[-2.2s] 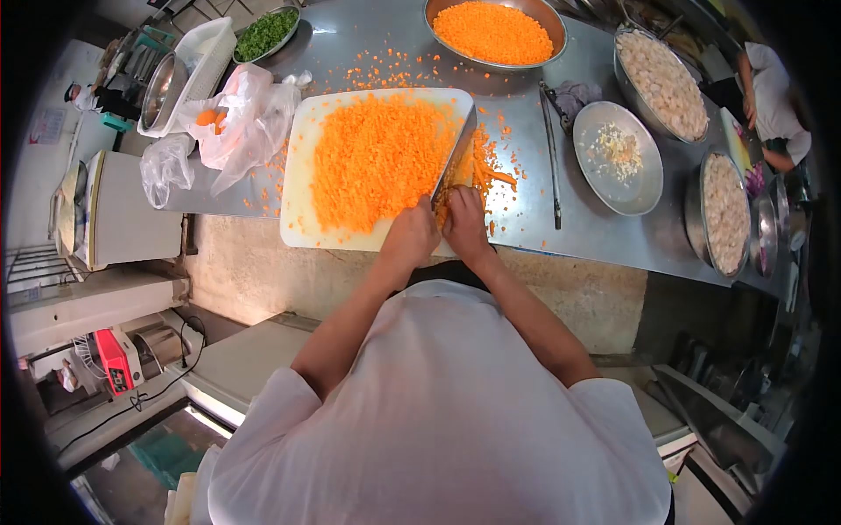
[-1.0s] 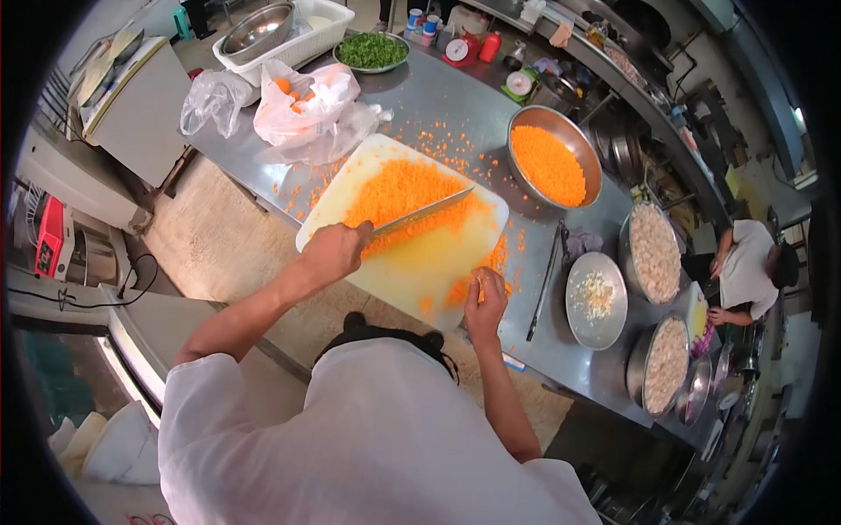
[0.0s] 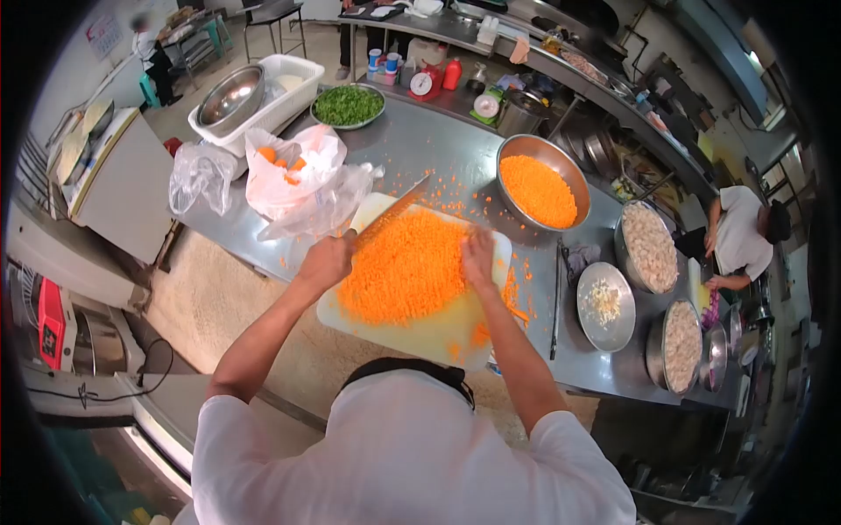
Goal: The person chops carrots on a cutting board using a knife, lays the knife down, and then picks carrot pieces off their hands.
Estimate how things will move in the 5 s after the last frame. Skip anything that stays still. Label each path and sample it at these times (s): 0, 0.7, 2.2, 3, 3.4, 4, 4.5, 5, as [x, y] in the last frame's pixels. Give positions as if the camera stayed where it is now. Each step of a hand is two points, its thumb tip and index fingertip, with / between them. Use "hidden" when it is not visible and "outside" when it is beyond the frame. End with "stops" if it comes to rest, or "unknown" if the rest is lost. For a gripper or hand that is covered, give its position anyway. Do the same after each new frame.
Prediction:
steel cleaver: [390, 211] [361, 235] [332, 299] [436, 261] [465, 285] [476, 286] stops
left hand: [349, 250]/[350, 243] [332, 275]/[330, 271] [326, 340]/[330, 341] [416, 307]/[411, 311] [439, 328]/[432, 330] [455, 324]/[447, 326] [458, 324]/[450, 323] [460, 328]/[454, 325]
right hand: [467, 235]/[476, 222] [461, 238]/[462, 228] [470, 320]/[470, 303] [469, 318]/[469, 312] [468, 319]/[469, 310] [468, 318]/[469, 308] [471, 321]/[471, 312] [472, 321]/[473, 315]

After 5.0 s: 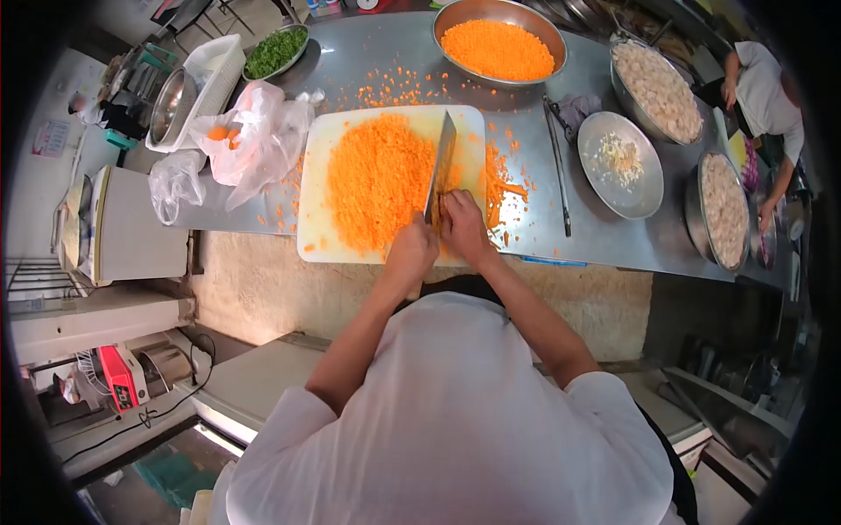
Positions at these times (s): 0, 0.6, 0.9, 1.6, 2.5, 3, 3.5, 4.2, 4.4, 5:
steel cleaver: [440, 167] [441, 170] [451, 173] [456, 167] [444, 171] [456, 173] [464, 170] [436, 172] [435, 178] [452, 178]
bunch of carrot sticks: [442, 202] [450, 209] [448, 211] [451, 211] [452, 212] [453, 213] [456, 214] [447, 234] [450, 220] [454, 220]
left hand: [431, 223]/[426, 222] [421, 225]/[416, 225] [429, 227]/[421, 228] [434, 221]/[427, 224] [421, 225]/[415, 226] [434, 224]/[428, 229] [441, 221]/[435, 225] [412, 228]/[406, 228] [414, 232]/[409, 233] [430, 232]/[426, 236]
right hand: [450, 212]/[448, 205] [456, 219]/[455, 209] [456, 219]/[452, 209] [459, 220]/[454, 209] [459, 215]/[457, 211] [465, 219]/[459, 213] [466, 223]/[463, 221] [451, 239]/[452, 232] [457, 226]/[457, 217] [465, 223]/[461, 219]

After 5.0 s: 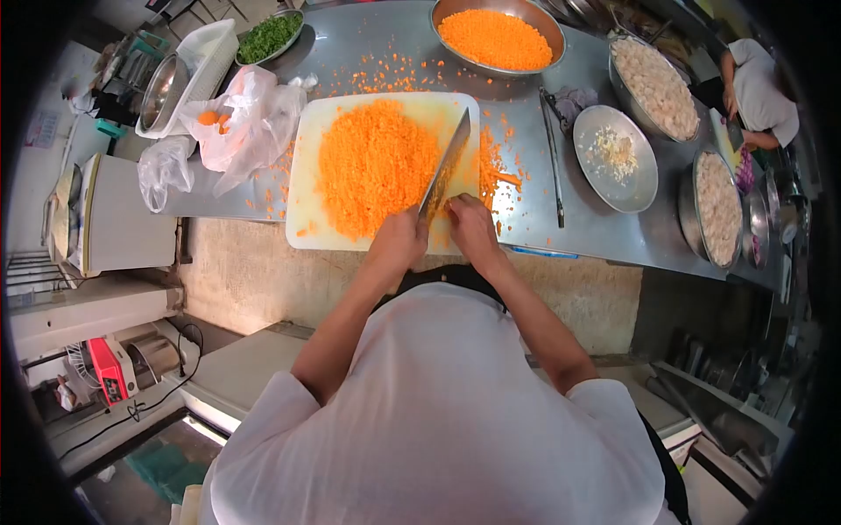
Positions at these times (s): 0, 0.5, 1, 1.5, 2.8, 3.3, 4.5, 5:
steel cleaver: [445, 164] [458, 163] [462, 187] [407, 151] [399, 171] [376, 174] [323, 121] [353, 129]
pile of diced carrot: [376, 165] [376, 165] [376, 165] [370, 162] [363, 155] [361, 152] [363, 164] [364, 168]
left hand: [422, 219]/[418, 223] [435, 213]/[429, 217] [437, 236]/[430, 239] [387, 209]/[382, 209] [363, 222]/[359, 218] [333, 208]/[324, 211] [296, 171]/[290, 180] [314, 167]/[309, 172]
right hand: [457, 210]/[453, 207] [486, 202]/[485, 197] [493, 197]/[494, 193] [464, 208]/[463, 206] [499, 177]/[498, 171] [503, 173]/[501, 167] [498, 170]/[495, 162] [476, 162]/[476, 159]

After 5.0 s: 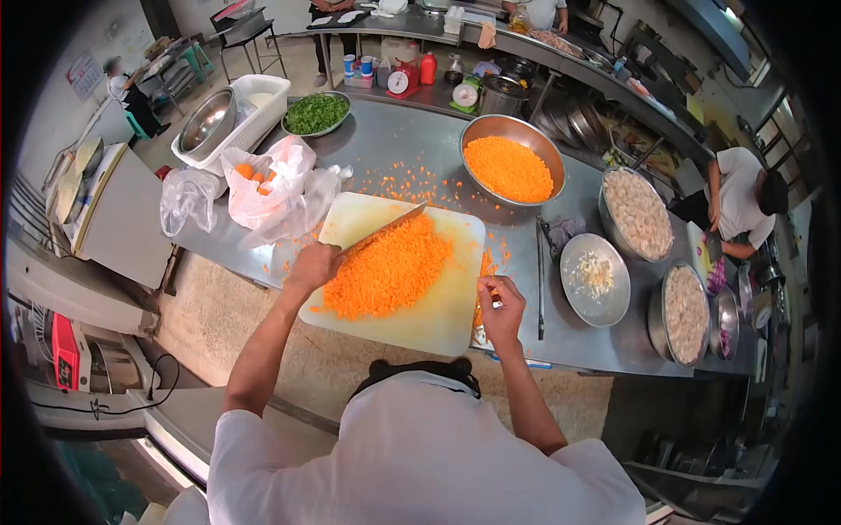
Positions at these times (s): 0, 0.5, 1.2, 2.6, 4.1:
steel cleaver: [382, 231] [371, 231] [376, 253] [379, 236] [373, 199]
left hand: [343, 255]/[336, 257] [332, 258]/[323, 262] [361, 306]/[359, 315] [347, 267]/[341, 270] [334, 225]/[326, 228]
right hand: [484, 281]/[484, 278] [484, 277]/[483, 273] [448, 261]/[447, 257] [423, 251]/[418, 239] [478, 305]/[475, 295]

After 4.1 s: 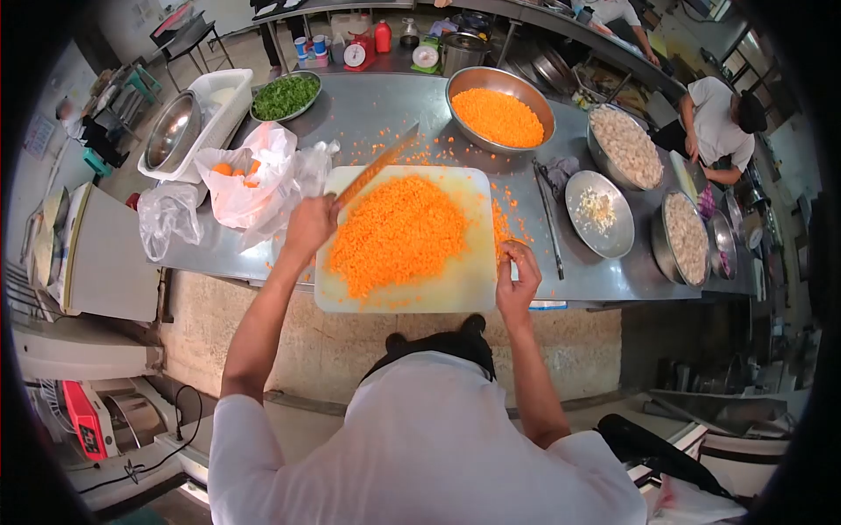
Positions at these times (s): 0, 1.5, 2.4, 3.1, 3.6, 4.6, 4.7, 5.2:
steel cleaver: [376, 167] [436, 216] [458, 216] [481, 226] [467, 264] [395, 273] [391, 254] [385, 213]
pile of diced carrot: [398, 234] [398, 234] [398, 234] [398, 234] [398, 234] [409, 224] [410, 220] [407, 233]
left hand: [339, 202]/[331, 206] [413, 260]/[403, 268] [428, 266]/[419, 273] [449, 273]/[442, 277] [434, 291]/[421, 297] [347, 282]/[339, 279] [345, 265]/[334, 262] [347, 242]/[336, 246]
right hand: [509, 254]/[505, 244] [474, 262]/[475, 260] [492, 267]/[490, 259] [523, 266]/[519, 258] [536, 262]/[533, 256] [543, 262]/[541, 253] [536, 264]/[535, 254] [519, 265]/[517, 256]

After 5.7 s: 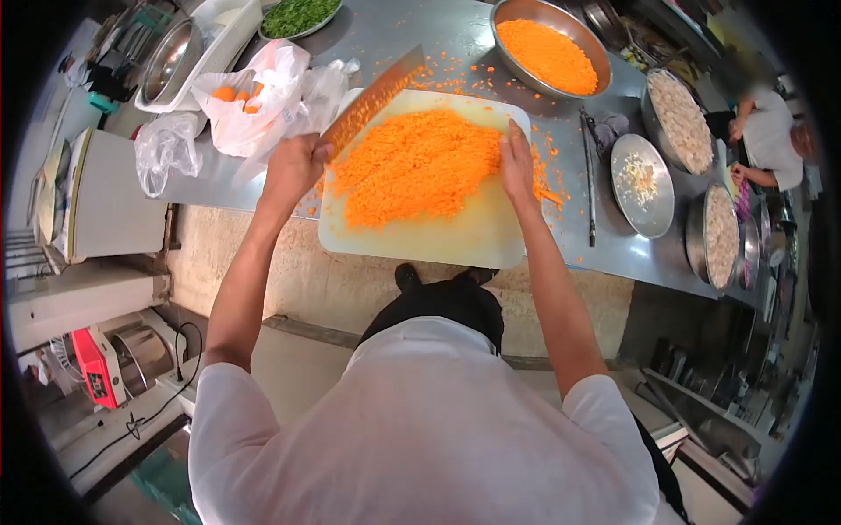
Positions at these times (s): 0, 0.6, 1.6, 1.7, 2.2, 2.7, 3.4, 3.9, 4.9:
steel cleaver: [372, 102] [351, 135] [409, 141] stops
left hand: [328, 148]/[320, 155] [318, 182]/[311, 192] [389, 201]/[387, 206] stops
right hand: [500, 136]/[507, 121] [460, 102]/[453, 93] [514, 190]/[498, 169] [519, 192]/[500, 164] [493, 193]/[479, 170] [479, 205]/[472, 192] [489, 197]/[493, 195] [485, 170]/[488, 161] [491, 170]/[487, 164]

